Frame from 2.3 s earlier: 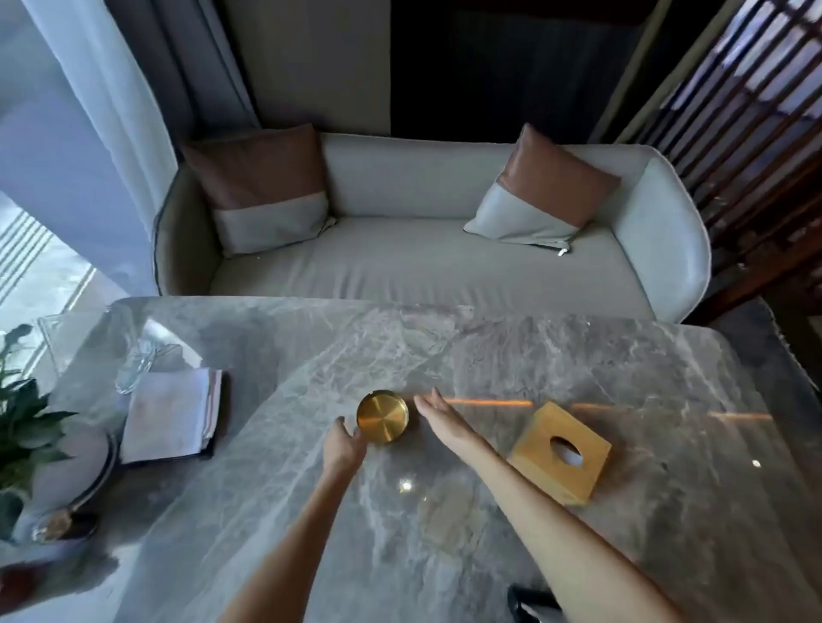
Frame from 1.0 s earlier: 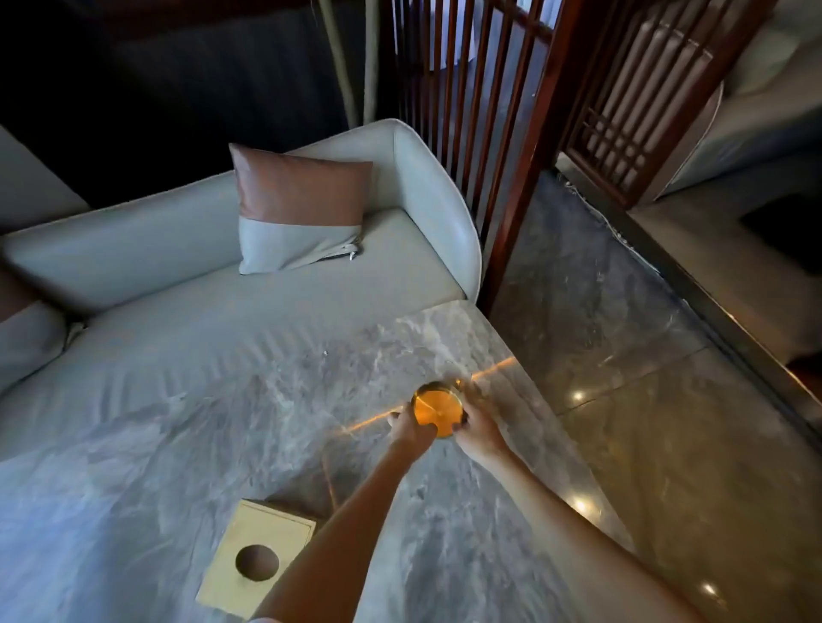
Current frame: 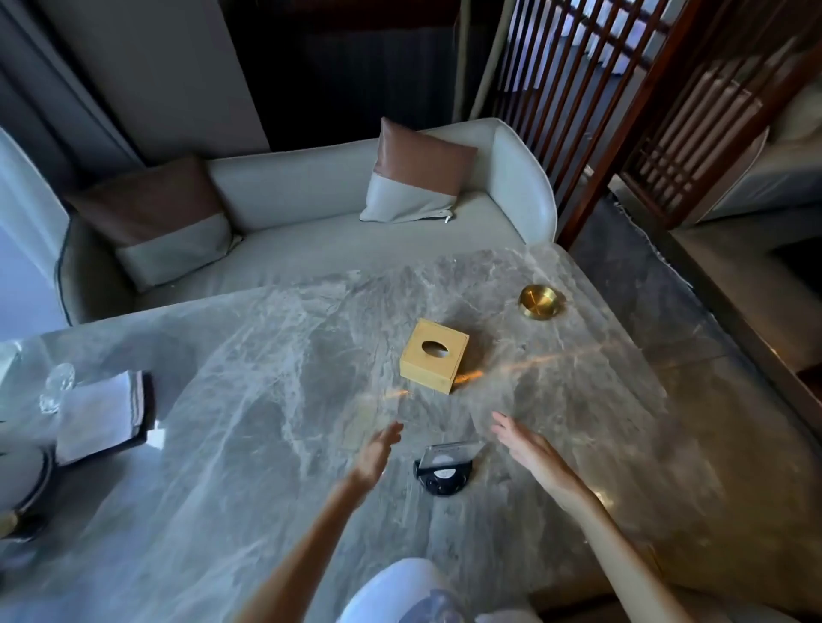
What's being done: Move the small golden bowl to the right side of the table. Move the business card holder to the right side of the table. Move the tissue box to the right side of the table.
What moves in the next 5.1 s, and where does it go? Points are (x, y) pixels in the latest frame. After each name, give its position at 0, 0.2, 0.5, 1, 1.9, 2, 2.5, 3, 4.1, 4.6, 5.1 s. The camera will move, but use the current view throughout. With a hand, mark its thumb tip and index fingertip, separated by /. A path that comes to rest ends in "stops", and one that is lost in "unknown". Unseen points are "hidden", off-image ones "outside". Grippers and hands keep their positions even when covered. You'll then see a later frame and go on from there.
card holder with black base: (446, 468) (446, 468) (445, 464) (508, 429) (569, 351) (570, 351) (586, 331) stops
yellow wooden tissue box: (433, 356) (433, 356) (433, 356) (433, 356) (433, 356) (433, 356) (433, 356) (433, 356) (439, 348) (525, 392) (645, 430)
left hand: (395, 426)/(405, 429) (400, 453)/(405, 467) (426, 469)/(446, 479) (500, 427)/(508, 427) (581, 321)/(591, 322) (578, 317)/(585, 324) (503, 348)/(504, 354) (372, 428)/(374, 415) (430, 338)/(423, 336) (518, 387)/(498, 370) (638, 434)/(619, 413)
right hand: (503, 419)/(490, 412) (469, 445)/(471, 421) (463, 450)/(451, 431) (555, 390)/(575, 403) (620, 311)/(615, 308) (620, 311)/(612, 311) (592, 315)/(587, 307) (455, 415)/(450, 409) (448, 362)/(449, 346) (542, 406)/(548, 375) (677, 453)/(682, 423)

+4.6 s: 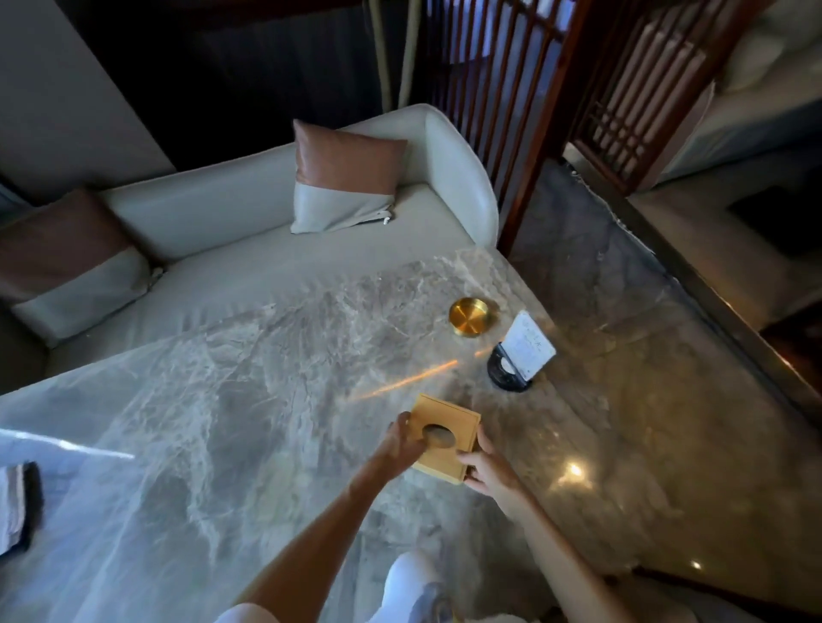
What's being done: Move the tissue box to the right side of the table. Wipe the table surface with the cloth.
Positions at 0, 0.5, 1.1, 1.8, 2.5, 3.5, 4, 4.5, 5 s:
yellow wooden tissue box: (441, 438) (559, 462) (554, 470) (565, 457) stops
white folded cloth: (10, 507) (10, 507) (10, 507) (10, 507) (10, 507) (21, 512) (7, 507) (213, 526) (436, 493)
left hand: (426, 440)/(410, 416) (562, 472)/(545, 445) (574, 488)/(550, 459) (341, 563)/(345, 532) (193, 607)/(198, 585) outside outside (177, 619)/(180, 592) (274, 582)/(281, 555)
right hand: (454, 458)/(461, 418) (603, 491)/(611, 448) (598, 494)/(608, 459) (462, 557)/(463, 529) (317, 530)/(328, 501) outside outside unknown

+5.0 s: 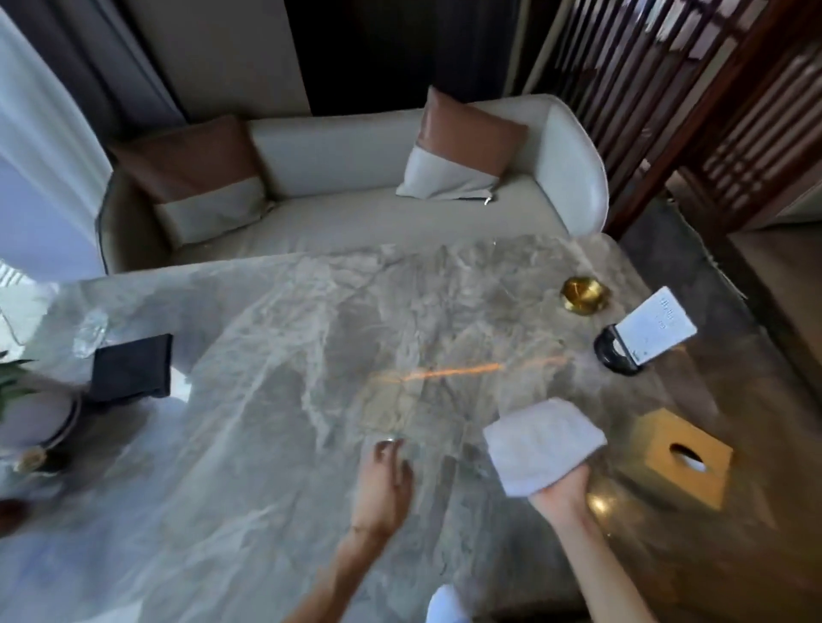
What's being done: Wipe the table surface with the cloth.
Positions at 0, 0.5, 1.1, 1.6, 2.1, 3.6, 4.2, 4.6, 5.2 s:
white folded cloth: (542, 444) (422, 369) (413, 368) (403, 424) (360, 464) (407, 377) (434, 407) (381, 397) (422, 378)
left hand: (410, 464)/(406, 450) (290, 460)/(276, 436) (288, 458)/(275, 434) (288, 462)/(275, 435) stops
right hand: (533, 432)/(524, 419) (406, 367)/(405, 347) (384, 364)/(386, 346) (376, 421)/(374, 402) (326, 455)/(339, 428) (389, 379)/(379, 360) (413, 396)/(417, 375) (367, 402)/(353, 388) (399, 371)/(405, 353)

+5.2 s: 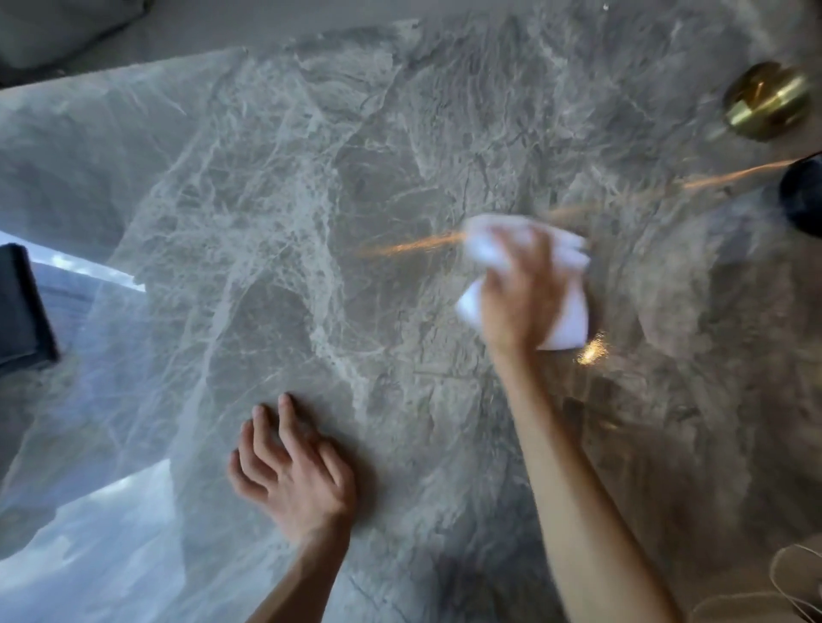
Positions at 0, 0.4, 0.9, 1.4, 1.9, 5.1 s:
white folded cloth: (527, 283) (552, 296) (458, 306) (394, 393) (425, 434) (460, 222)
right hand: (490, 276)/(490, 240) (521, 296)/(518, 253) (444, 324)/(421, 313) (476, 206)/(472, 244) (424, 472)/(393, 459) (446, 254)/(443, 221)

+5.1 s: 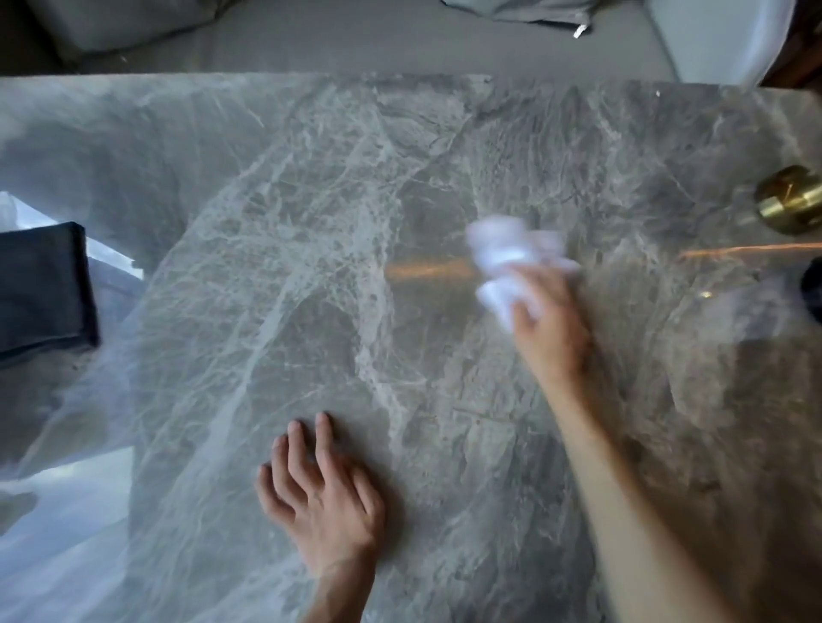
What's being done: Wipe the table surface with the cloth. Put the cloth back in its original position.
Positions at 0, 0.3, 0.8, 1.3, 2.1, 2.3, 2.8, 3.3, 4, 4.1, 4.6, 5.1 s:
white folded cloth: (518, 270) (355, 338) (495, 393) (620, 474) outside outside outside hidden outside outside outside outside
left hand: (348, 471)/(315, 422) (351, 470)/(317, 424) (350, 474)/(314, 427) (352, 476)/(317, 426) outside/(544, 535) outside/(731, 571) unknown
right hand: (499, 298)/(501, 266) (378, 351)/(341, 348) (497, 432)/(493, 410) (620, 515)/(606, 479) (658, 560)/(637, 603) outside/(724, 600) outside unknown

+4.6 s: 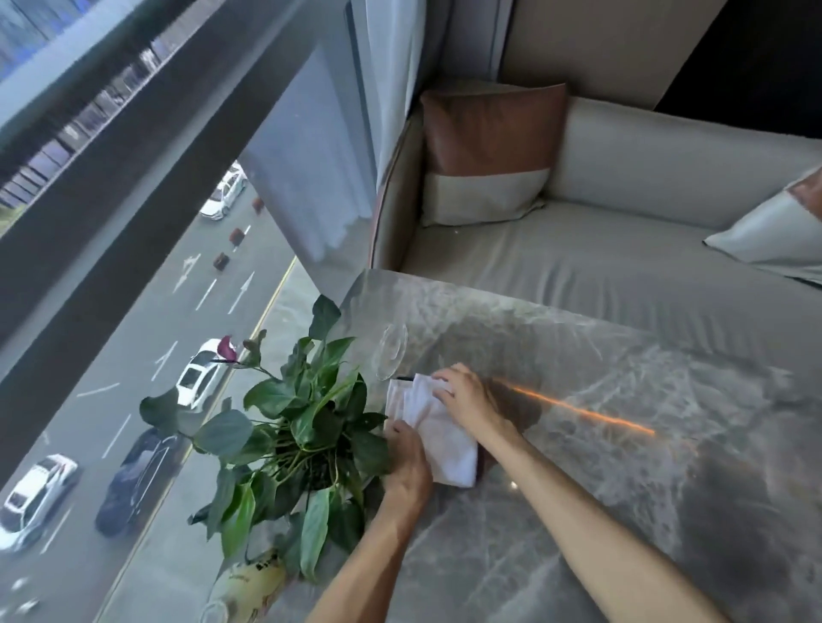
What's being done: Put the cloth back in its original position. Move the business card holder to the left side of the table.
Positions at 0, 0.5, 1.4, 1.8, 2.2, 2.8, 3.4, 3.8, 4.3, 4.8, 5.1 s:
left hand: (432, 464)/(419, 470) (405, 467)/(401, 454) (464, 484)/(419, 426) (461, 528)/(451, 506) outside/(624, 614) outside outside outside outside outside outside
right hand: (437, 391)/(434, 379) (419, 415)/(409, 408) (446, 467)/(450, 398) (521, 481)/(522, 480) outside outside outside outside outside outside outside

